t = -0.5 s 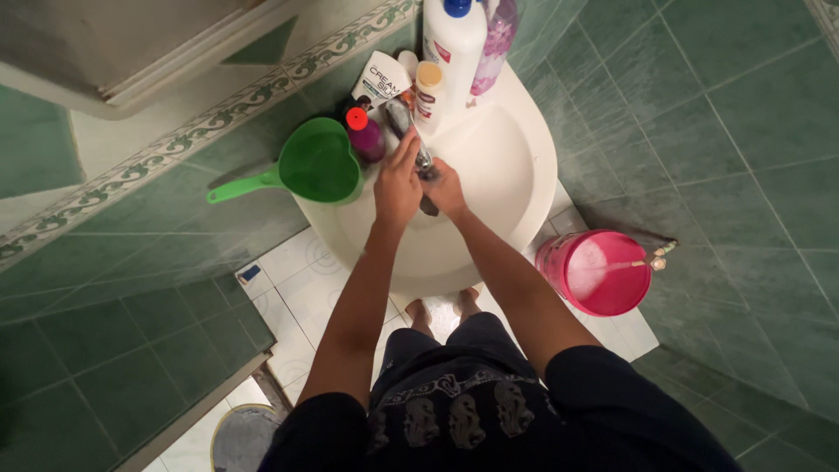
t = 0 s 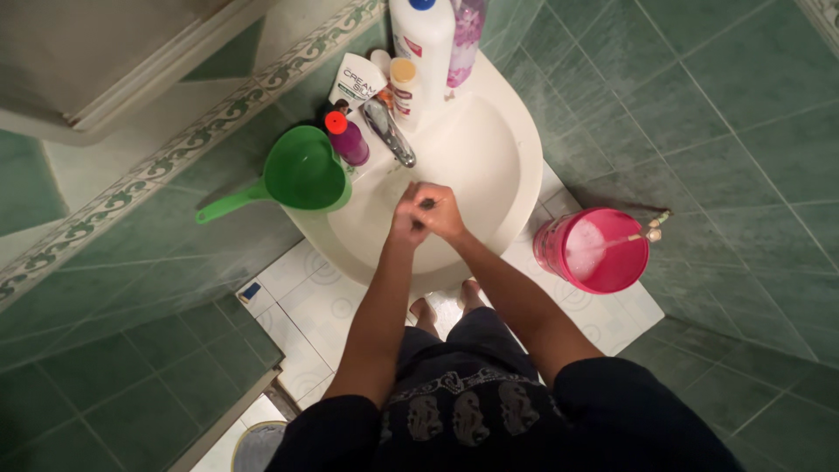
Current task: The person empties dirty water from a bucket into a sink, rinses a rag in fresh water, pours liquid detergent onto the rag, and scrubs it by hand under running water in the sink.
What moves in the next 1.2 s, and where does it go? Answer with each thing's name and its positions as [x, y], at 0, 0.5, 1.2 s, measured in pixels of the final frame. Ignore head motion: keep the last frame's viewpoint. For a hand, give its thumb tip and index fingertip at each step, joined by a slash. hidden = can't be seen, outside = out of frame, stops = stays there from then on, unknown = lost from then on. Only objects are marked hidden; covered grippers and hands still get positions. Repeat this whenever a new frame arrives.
dark gray rag: [426, 206] [448, 213] [494, 187]
left hand: [407, 186]/[425, 190] [470, 237]/[470, 239] [515, 235]/[515, 235]
right hand: [404, 212]/[412, 210] [418, 202]/[400, 206] [524, 157]/[516, 150]

